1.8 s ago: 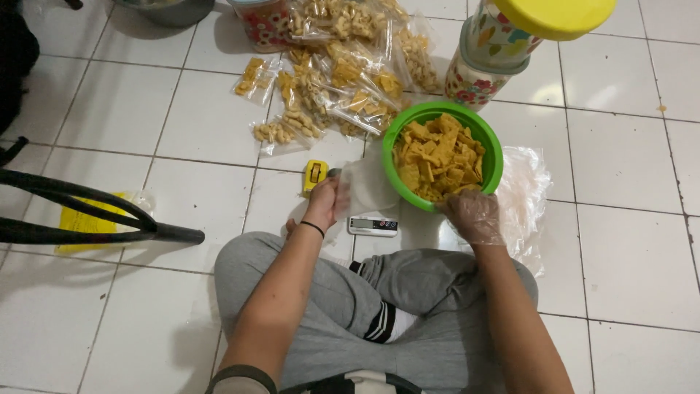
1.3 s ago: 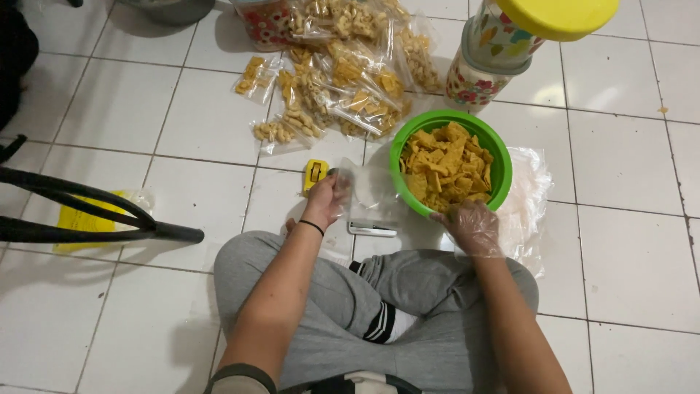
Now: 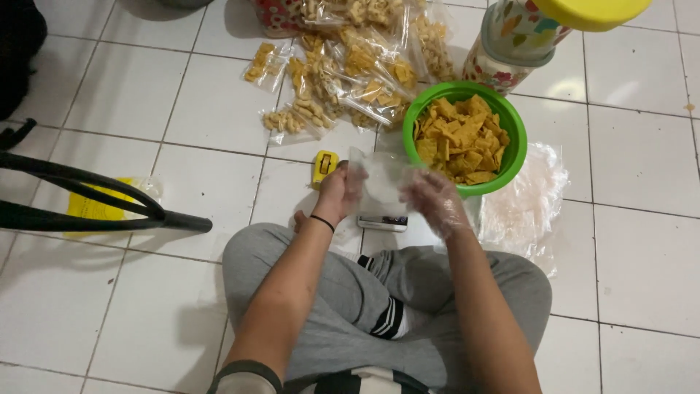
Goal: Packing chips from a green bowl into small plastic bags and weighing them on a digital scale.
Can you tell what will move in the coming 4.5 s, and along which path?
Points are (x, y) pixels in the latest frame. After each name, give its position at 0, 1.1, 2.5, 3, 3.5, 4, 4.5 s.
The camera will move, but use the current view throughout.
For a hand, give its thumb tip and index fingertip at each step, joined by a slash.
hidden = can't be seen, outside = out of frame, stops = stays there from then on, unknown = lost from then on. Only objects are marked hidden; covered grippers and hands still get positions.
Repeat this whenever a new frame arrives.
small clear plastic bag: (382, 184) (397, 195) (390, 199) (391, 200) (382, 184) (387, 189) (389, 190)
left hand: (345, 168)/(351, 170) (375, 191)/(367, 203) (367, 179)/(374, 187) (369, 176)/(372, 181) stops
right hand: (417, 173)/(413, 171) (423, 208)/(420, 199) (417, 204)/(415, 217) (416, 204)/(419, 225) (439, 161)/(458, 142) (435, 159)/(447, 140) (439, 162)/(452, 148)

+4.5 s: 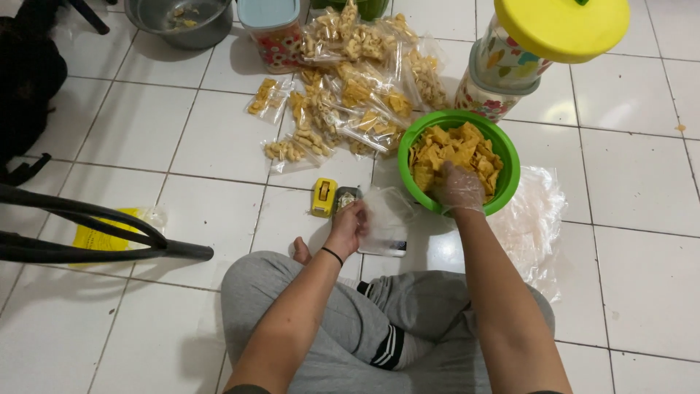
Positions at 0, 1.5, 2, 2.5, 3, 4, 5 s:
small clear plastic bag: (385, 216) (384, 215) (384, 214) (383, 211) (381, 214) (379, 215) (380, 202)
handful of yellow chips: hidden (448, 180) (456, 168) (424, 197) (383, 210) (373, 211) (365, 205)
left hand: (360, 201)/(363, 208) (358, 202)/(362, 206) (356, 201)/(361, 205) (353, 199)/(359, 203) (359, 201)/(364, 208) (354, 200)/(361, 208) (358, 185)/(370, 198)
right hand: (433, 186)/(445, 173) (441, 189)/(444, 177) (445, 177)/(454, 165) (415, 210)/(419, 193) (393, 220)/(394, 207) (402, 224)/(394, 211) (380, 202)/(390, 180)

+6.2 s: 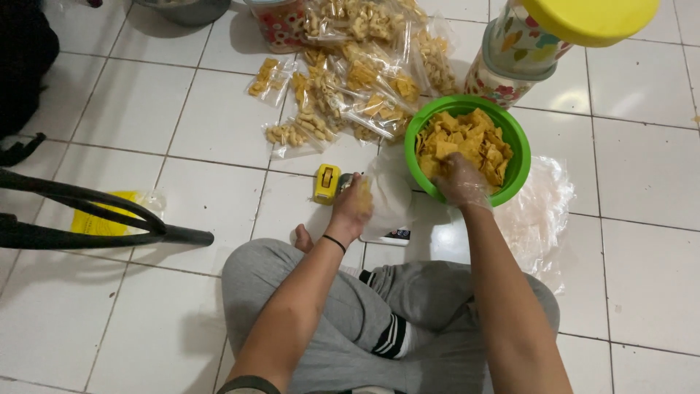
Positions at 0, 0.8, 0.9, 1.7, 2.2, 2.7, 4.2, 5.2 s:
small clear plastic bag: (383, 197) (382, 199) (383, 199) (386, 197) (385, 198) (382, 195) (385, 199) (408, 208)
pinch of yellow chips: hidden hidden hidden hidden (453, 169) (471, 160) (381, 212) hidden
left hand: (355, 172)/(361, 192) (353, 175)/(364, 185) (353, 175)/(364, 188) (354, 175)/(365, 190) (355, 174)/(364, 190) (352, 173)/(359, 191) (349, 174)/(361, 185) (389, 221)/(384, 208)
right hand: (433, 181)/(447, 160) (444, 185)/(450, 183) (449, 184)/(454, 183) (438, 185)/(457, 189) (447, 172)/(455, 177) (470, 156)/(472, 159) (406, 204)/(404, 192) (438, 202)/(439, 203)

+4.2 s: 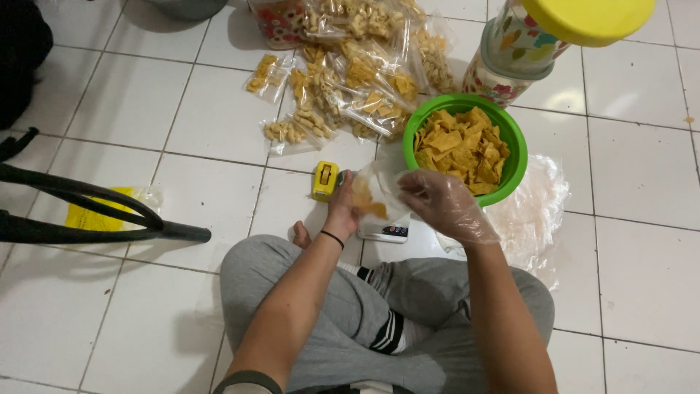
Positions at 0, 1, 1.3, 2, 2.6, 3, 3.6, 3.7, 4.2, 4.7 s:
small clear plastic bag: (382, 195) (405, 207) (393, 210) (386, 195) (388, 189) (375, 182) (325, 171) (327, 172) (339, 177) (342, 178)
left hand: (347, 171)/(358, 182) (386, 217)/(381, 205) (378, 205)/(380, 205) (363, 194)/(366, 197) (376, 196)/(363, 187) (363, 177)/(369, 182) (306, 168)/(312, 171) (308, 169)/(314, 172) (321, 172)/(328, 176) (325, 172)/(330, 177)
right hand: (403, 199)/(402, 188) (434, 198)/(435, 199) (417, 213)/(418, 208) (408, 206)/(408, 206) (403, 217)/(407, 206) (392, 238)/(415, 220) (390, 231)/(407, 226) (391, 229)/(407, 225) (381, 225)/(407, 218) (382, 224)/(408, 216)

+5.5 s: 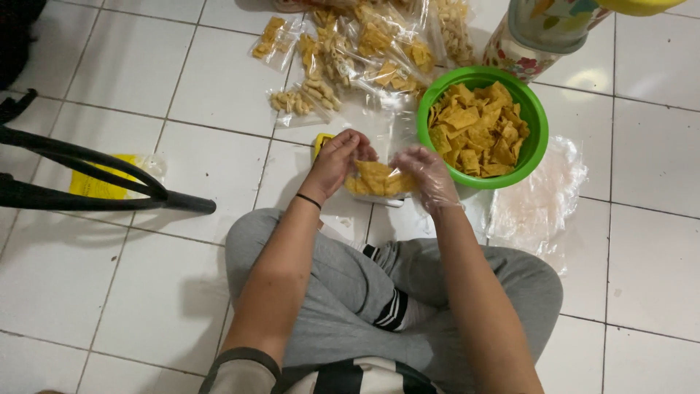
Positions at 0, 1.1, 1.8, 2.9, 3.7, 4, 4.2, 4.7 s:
small clear plastic bag: (381, 159) (394, 136) (393, 137) (387, 146) (384, 158) (397, 163) (385, 173) (387, 192)
left hand: (358, 135)/(364, 141) (365, 144)/(359, 135) (360, 167)/(367, 170) (358, 146)/(363, 150) (362, 149)/(366, 152) (362, 155)/(373, 171) (360, 154)/(371, 159) (370, 163)/(367, 175)
right hand: (401, 157)/(406, 146) (422, 148)/(429, 143) (414, 227)/(414, 218) (398, 169)/(417, 166) (400, 161)/(402, 156) (405, 170)/(409, 172) (385, 208)/(393, 202) (424, 203)/(414, 198)

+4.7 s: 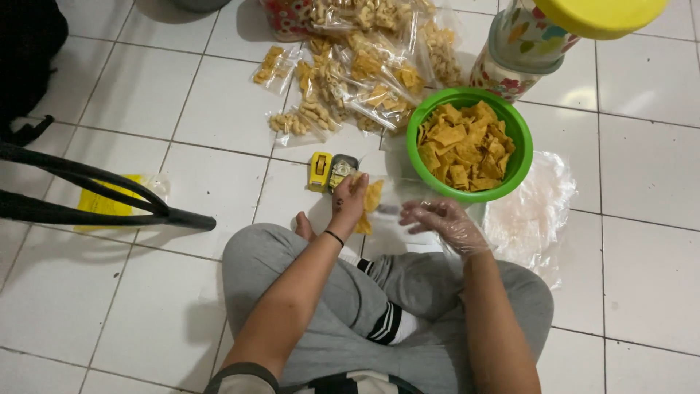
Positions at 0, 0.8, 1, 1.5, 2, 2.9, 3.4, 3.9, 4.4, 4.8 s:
small clear plastic bag: (383, 204) (393, 213) (397, 211) (326, 141) (310, 132) (330, 139) (343, 158) (362, 169) (360, 179) (359, 182)
small pale sachet: hidden hidden hidden hidden hidden (366, 173) (395, 150) (392, 153) hidden hidden
left hand: (367, 177)/(364, 189) (370, 177)/(378, 191) (373, 179)/(380, 187) (278, 138)/(295, 139) (276, 135)/(294, 136) (285, 134)/(303, 140) (295, 142)/(310, 148) (317, 146)/(329, 152) (335, 151)/(346, 163) (338, 152)/(343, 158)
right hand: (417, 210)/(407, 207) (414, 199)/(416, 197) (415, 180)/(415, 183) (394, 167)/(394, 161) (349, 187)/(348, 176) (362, 170)/(365, 162) (396, 149)/(403, 153) (391, 153)/(396, 151) (361, 174)/(370, 169) (350, 182)/(361, 177)

